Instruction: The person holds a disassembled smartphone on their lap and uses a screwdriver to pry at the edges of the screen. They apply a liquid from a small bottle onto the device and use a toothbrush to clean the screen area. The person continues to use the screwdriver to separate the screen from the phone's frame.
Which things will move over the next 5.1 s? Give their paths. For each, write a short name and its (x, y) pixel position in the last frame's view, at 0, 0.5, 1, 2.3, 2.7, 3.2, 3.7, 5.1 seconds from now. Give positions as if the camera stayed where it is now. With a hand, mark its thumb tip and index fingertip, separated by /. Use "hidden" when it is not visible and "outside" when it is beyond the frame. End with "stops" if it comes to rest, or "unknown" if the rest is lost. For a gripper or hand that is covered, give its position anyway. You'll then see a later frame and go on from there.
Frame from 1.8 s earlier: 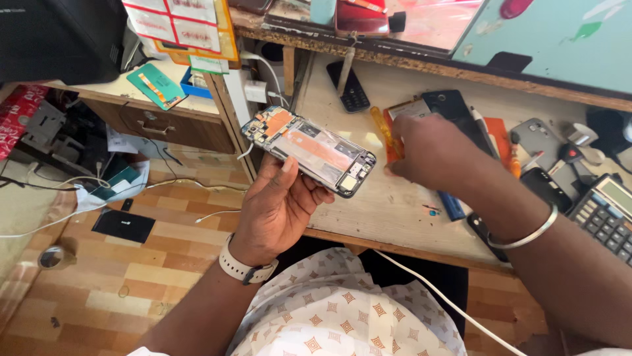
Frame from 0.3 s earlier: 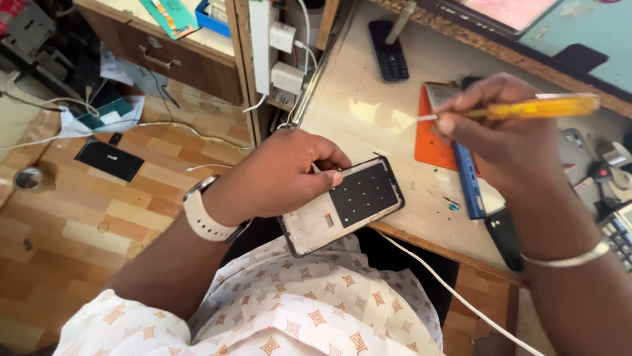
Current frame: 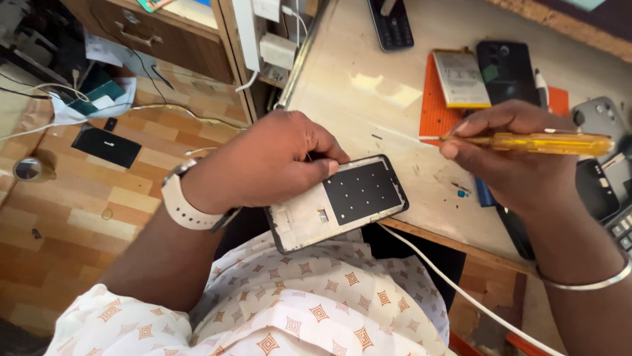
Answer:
disassembled smartphone frame: (336, 204) (338, 201) (336, 203) (343, 232) (344, 233) (345, 232) (345, 232) (370, 166)
yellow-handled screwdriver: (518, 142) (478, 165) (469, 167) (454, 217) (446, 210) (470, 201) (462, 207) (434, 211)
left hand: (330, 169)/(339, 166) (333, 165)/(342, 164) (333, 167)/(359, 141) (363, 179)/(362, 165) (364, 182)/(354, 174) (366, 181)/(355, 172) (366, 180)/(354, 169) (288, 206)/(350, 122)
right hand: (449, 145)/(464, 137) (418, 163)/(432, 155) (410, 167)/(426, 159) (401, 189)/(413, 181) (397, 186)/(408, 179) (410, 182)/(424, 182) (404, 183)/(415, 182) (393, 178)/(405, 176)

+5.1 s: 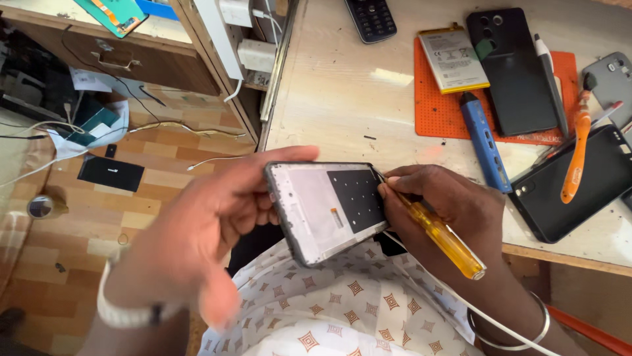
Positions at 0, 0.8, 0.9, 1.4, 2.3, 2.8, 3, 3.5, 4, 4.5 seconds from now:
disassembled smartphone frame: (329, 209) (300, 185) (302, 185) (301, 196) (305, 199) (305, 201) (306, 199) (304, 199) (307, 201) (310, 202)
yellow-handled screwdriver: (431, 223) (447, 214) (450, 212) (502, 234) (467, 245) (469, 247) (467, 245) (467, 241) (464, 245) (459, 245)
left hand: (207, 302)/(313, 148) (281, 205)/(269, 145) (283, 204)/(271, 145) (279, 216)/(281, 148) (286, 225)/(283, 150) (285, 223)/(283, 149) (286, 220)/(282, 151) (283, 212)/(283, 151) (284, 212)/(285, 153) (285, 215)/(288, 156)
right hand: (382, 191)/(394, 187) (388, 191)/(404, 187) (389, 191)/(407, 186) (453, 209)/(467, 204) (416, 216)/(438, 218) (417, 216)/(439, 218) (414, 217)/(434, 217) (413, 220)/(430, 218) (412, 223)/(426, 218) (407, 225)/(420, 220)

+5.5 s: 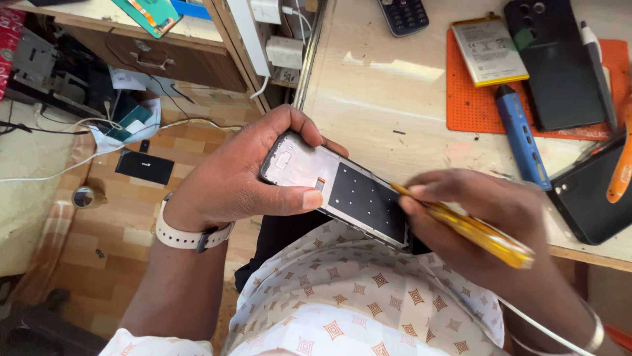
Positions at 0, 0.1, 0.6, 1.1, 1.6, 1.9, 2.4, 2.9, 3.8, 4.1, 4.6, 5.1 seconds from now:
disassembled smartphone frame: (336, 189) (337, 189) (334, 189) (334, 191) (334, 193) (332, 188) (332, 187) (335, 184) (327, 173) stops
yellow-handled screwdriver: (453, 220) (431, 210) (416, 205) (411, 205) (397, 202) (425, 207) (490, 123) (472, 137) stops
small light-blue bottle with black nozzle: hidden hidden hidden hidden hidden hidden outside outside (459, 100) (440, 122) (439, 121) (435, 116)
left hand: (312, 199)/(314, 146) (315, 200)/(315, 147) (314, 202)/(327, 120) (311, 203)/(326, 127) (309, 208)/(325, 132) (309, 202)/(322, 126) (305, 193)/(317, 121) (306, 193)/(317, 124) (305, 185)/(310, 114) (305, 182)/(311, 107) stops
right hand: (405, 199)/(418, 195) (388, 195)/(404, 191) (376, 191)/(391, 185) (371, 194)/(383, 183) (359, 190)/(372, 183) (396, 203)/(406, 194) (478, 161)/(506, 124) outside (461, 93)/(447, 95) (452, 124)/(416, 131) (452, 127)/(412, 132) (455, 123)/(414, 123)

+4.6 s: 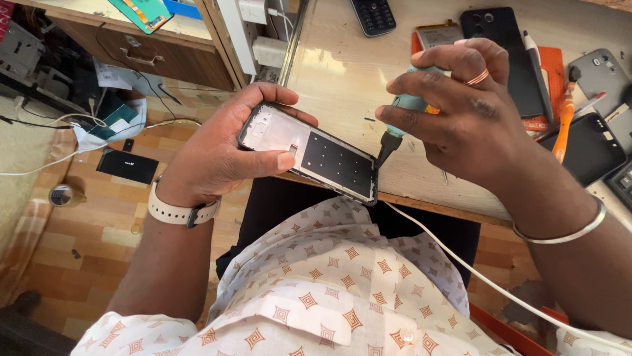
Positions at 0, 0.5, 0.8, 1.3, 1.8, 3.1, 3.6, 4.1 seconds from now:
disassembled smartphone frame: (308, 153) (310, 154) (313, 158) (322, 168) (318, 169) (319, 162) (323, 164) (322, 156)
small light-blue bottle with black nozzle: (405, 112) (402, 108) (392, 106) (358, 97) (313, 81) outside hidden hidden
left hand: (286, 161)/(294, 99) (288, 158)/(296, 100) (290, 159)/(298, 104) (299, 175)/(300, 102) (296, 175)/(300, 99) (297, 163)/(297, 124) (298, 168)/(299, 124) (300, 163)/(300, 118)
right hand: (417, 118)/(383, 121) (420, 115)/(384, 113) (411, 118)/(373, 110) (380, 98)/(342, 91) (332, 86)/(300, 73) outside unknown

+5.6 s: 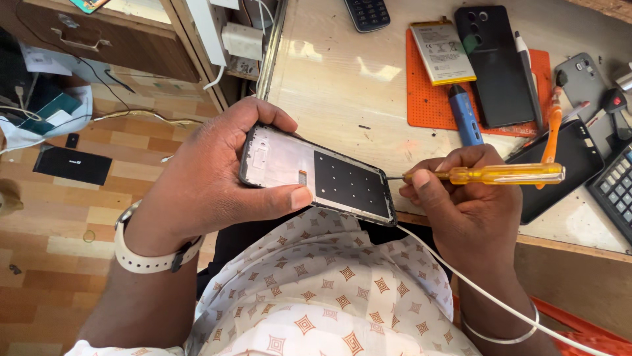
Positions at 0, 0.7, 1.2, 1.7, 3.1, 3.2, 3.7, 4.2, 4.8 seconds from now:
disassembled smartphone frame: (318, 175) (320, 176) (321, 176) (326, 177) (328, 185) stops
yellow-handled screwdriver: (476, 175) (478, 179) (465, 189) (466, 196) (434, 192) (441, 199) (422, 188) (429, 187) (411, 187)
left hand: (304, 197)/(294, 134) (305, 198)/(296, 136) (306, 197)/(294, 141) (311, 195)/(296, 142) (312, 205)/(303, 148) (313, 207)/(301, 147) (314, 208)/(301, 148) (313, 209)/(302, 145) (314, 215)/(300, 147)
right hand: (423, 174)/(444, 168) (423, 175)/(444, 170) (411, 179)/(432, 176) (412, 187)/(435, 181) (391, 186)/(412, 180) (390, 186)/(412, 180) (381, 181)/(404, 176) (373, 177)/(396, 171) (364, 176)/(386, 172)

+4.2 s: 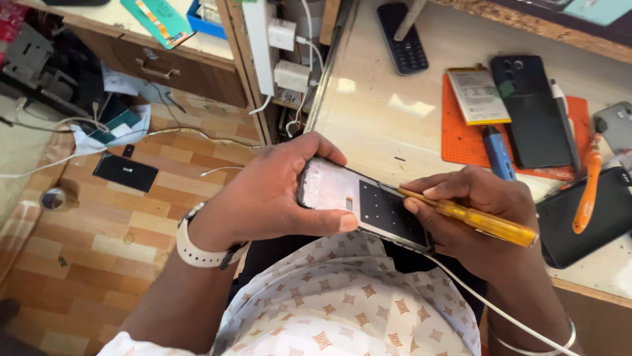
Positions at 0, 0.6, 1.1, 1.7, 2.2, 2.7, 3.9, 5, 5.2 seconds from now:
disassembled smartphone frame: (363, 204) (363, 208) (369, 207) (369, 208) (371, 210) (355, 206) (380, 210) (380, 205) (384, 202)
yellow-handled screwdriver: (458, 213) (442, 211) (431, 208) (433, 209) (427, 207) (403, 199) (479, 227) (487, 225) (511, 226)
left hand: (350, 225)/(340, 168) (350, 231)/(338, 169) (356, 236)/(344, 171) (363, 239)/(344, 165) (365, 246)/(340, 180) (367, 248)/(340, 179) (364, 239)/(343, 175) (367, 233)/(345, 176) (369, 230)/(345, 175)
right hand: (404, 201)/(426, 197) (395, 199)/(417, 197) (385, 197)/(408, 194) (382, 193)/(410, 192) (372, 196)/(397, 190) (367, 198)/(388, 188) (422, 209)/(445, 207) (442, 212)/(464, 210) (459, 212)/(480, 210)

